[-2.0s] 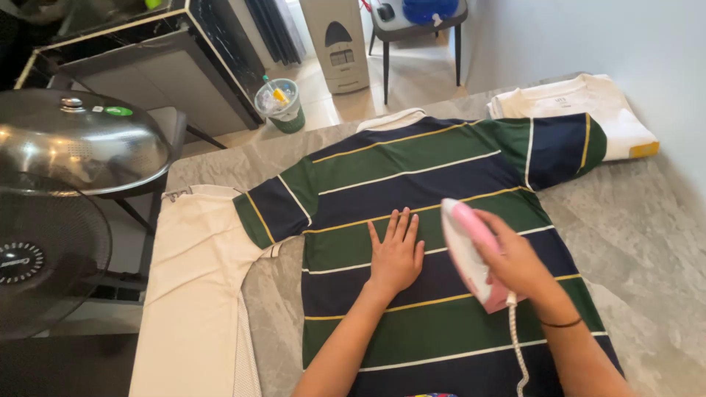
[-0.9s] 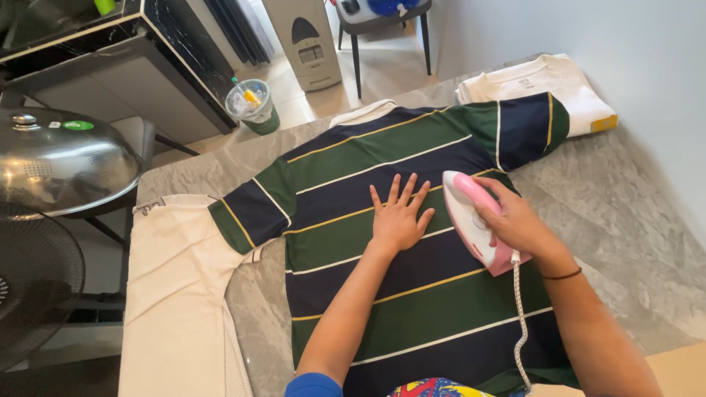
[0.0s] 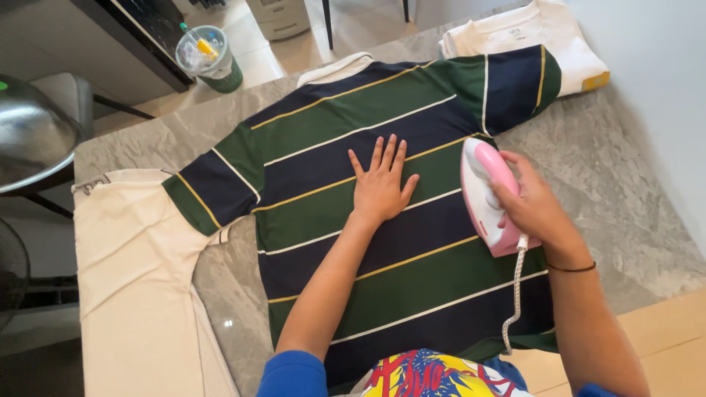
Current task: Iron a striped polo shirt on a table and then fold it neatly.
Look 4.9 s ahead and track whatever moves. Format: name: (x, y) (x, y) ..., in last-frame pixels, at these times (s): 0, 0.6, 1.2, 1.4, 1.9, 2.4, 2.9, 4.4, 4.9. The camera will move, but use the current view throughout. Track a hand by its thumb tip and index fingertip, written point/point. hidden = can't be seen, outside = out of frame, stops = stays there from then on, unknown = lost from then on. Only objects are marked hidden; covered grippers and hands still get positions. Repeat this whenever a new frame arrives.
pink and white iron: (493, 194) (429, 173) (345, 184) (319, 180) (280, 175) (246, 172) (221, 203) (281, 166) (319, 148)
left hand: (417, 177)/(404, 142) (372, 162)/(366, 136) (288, 170)/(281, 155) (248, 200)/(223, 189) (215, 234)/(194, 225) (217, 235)/(194, 229) (211, 239)/(208, 250) (232, 189)/(216, 171) (273, 161)/(263, 140)
right hand: (492, 187)/(497, 155) (425, 161)/(429, 132) (337, 179)/(323, 148) (302, 171)/(294, 147) (264, 172)/(258, 147) (226, 170)/(224, 153) (194, 214)/(194, 200) (262, 153)/(254, 133) (305, 131)/(301, 109)

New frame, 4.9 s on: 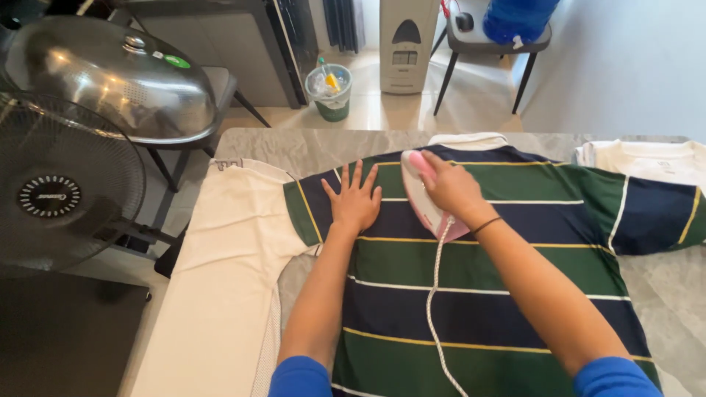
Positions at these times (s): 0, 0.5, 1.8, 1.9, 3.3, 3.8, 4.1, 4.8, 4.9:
pink and white iron: (428, 193) (434, 197) (414, 277) (417, 273) (407, 289) (401, 304) (403, 304) (401, 313) (402, 315)
left hand: (379, 190)/(375, 168) (389, 183)/(384, 161) (353, 252)/(345, 256) (354, 252)/(345, 248) (350, 249)/(347, 252) (350, 248)/(346, 252) (351, 249)/(345, 244) (345, 296)/(340, 296) (343, 297)/(338, 297)
right hand: (422, 173)/(423, 153) (430, 182)/(434, 158) (402, 268)/(398, 237) (405, 265)/(404, 233) (401, 292)/(390, 253) (395, 306)/(380, 270) (395, 302)/(380, 268) (397, 310)/(380, 277) (399, 312)/(383, 279)

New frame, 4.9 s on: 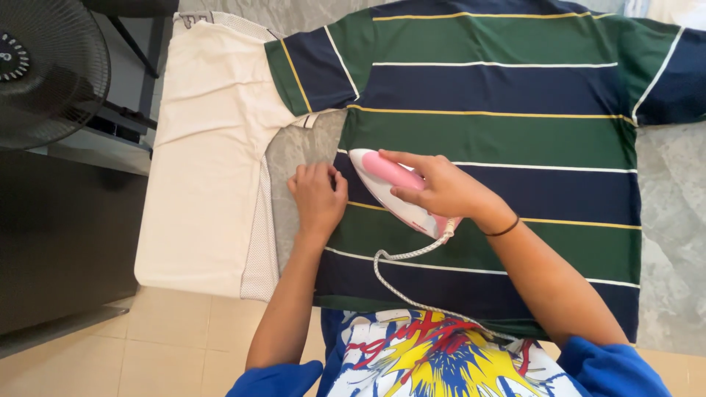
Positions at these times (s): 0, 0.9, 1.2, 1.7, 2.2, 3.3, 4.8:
pink and white iron: (399, 191) (401, 201) (400, 207) (399, 218) (393, 216) (395, 238) (454, 250)
left hand: (339, 177)/(333, 177) (342, 204)/(331, 204) (336, 204)/(327, 211) (341, 217)/(331, 218) (330, 217)/(324, 221) (326, 218)/(331, 206) (396, 236)/(414, 213)
right hand: (396, 188)/(379, 154) (399, 204)/(378, 169) (397, 213)/(379, 177) (403, 226)/(379, 194) (396, 225)/(372, 192) (400, 250)/(365, 229) (460, 275)/(430, 247)

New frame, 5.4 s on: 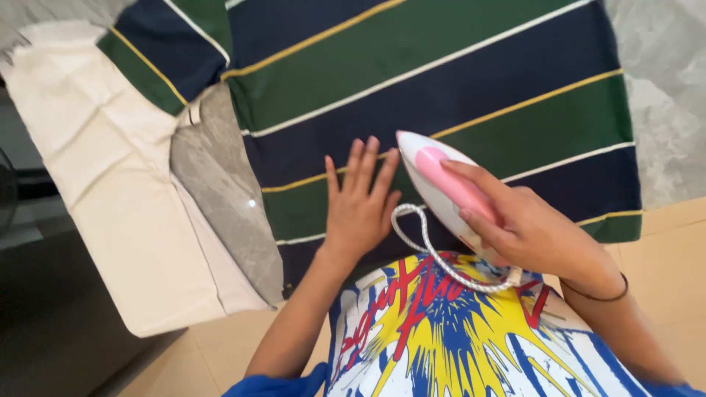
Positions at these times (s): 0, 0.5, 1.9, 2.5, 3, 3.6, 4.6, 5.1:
pink and white iron: (455, 195) (499, 187) (606, 159) (672, 121) outside outside (702, 74) (702, 74)
left hand: (398, 192)/(396, 153) (452, 176)/(452, 130) (499, 151)/(513, 107) (652, 135)/(616, 131) outside outside (333, 174)/(315, 138) (337, 128)/(317, 106)
right hand: (466, 216)/(443, 162) (510, 201)/(509, 145) (628, 160)/(643, 111) (687, 178)/outside outside outside (446, 163)/(458, 98) (437, 98)/(449, 46)

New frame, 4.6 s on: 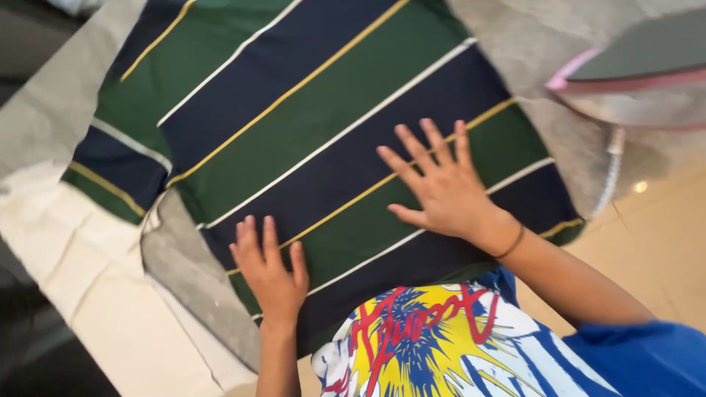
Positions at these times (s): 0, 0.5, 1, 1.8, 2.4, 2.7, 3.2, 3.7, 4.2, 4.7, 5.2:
green and navy striped polo shirt: (342, 143) (342, 143) (342, 143) (342, 143) (330, 121) (343, 117) (370, 98) (375, 98) (382, 98) (371, 107) (373, 118)
left hand: (296, 244)/(270, 218) (287, 204)/(265, 190) (202, 50)/(171, 31) (130, 181)/(107, 205) (112, 189)/(103, 192) (125, 83)/(107, 79) (214, 59)/(209, 36) (213, 41)/(193, 16) (220, 40)/(193, 13) (280, 239)/(267, 236) (383, 324)/(377, 274)
right hand: (393, 207)/(381, 151) (365, 154)/(359, 110) (225, 41)/outside (204, 71)/(184, 34) (205, 73)/(186, 37) (215, 65)/(192, 33) outside outside (348, 40)/outside (361, 101)/(358, 39) (403, 204)/(409, 225)

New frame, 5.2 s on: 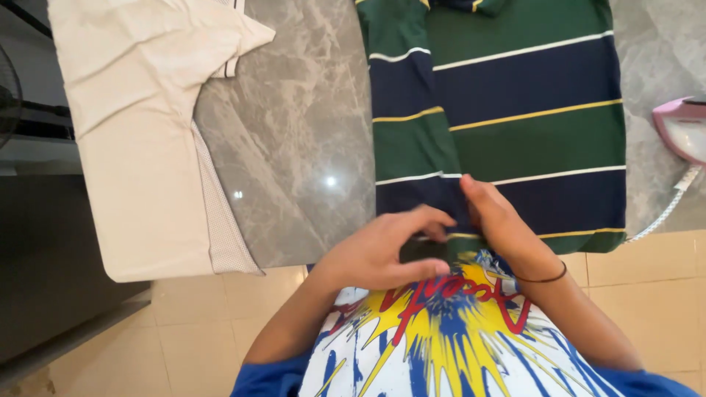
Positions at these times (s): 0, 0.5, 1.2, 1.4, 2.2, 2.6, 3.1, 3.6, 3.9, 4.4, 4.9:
green and navy striped polo shirt: (502, 77) (501, 103) (496, 107) (499, 45) (499, 45) (499, 45) (499, 45) (494, 57) (495, 62) (498, 62) (495, 46)
left hand: (444, 272)/(453, 224) (409, 249)/(409, 229) (391, 221)/(369, 230) (407, 184)/(398, 144) (398, 115)/(380, 79) (373, 23)/outside outside outside outside outside outside
right hand: (470, 179)/(460, 202) (454, 233)/(469, 173) (459, 241)/(476, 167) (450, 183)/(462, 156) (429, 105)/(438, 81) (394, 49)/(403, 11) outside outside outside outside outside

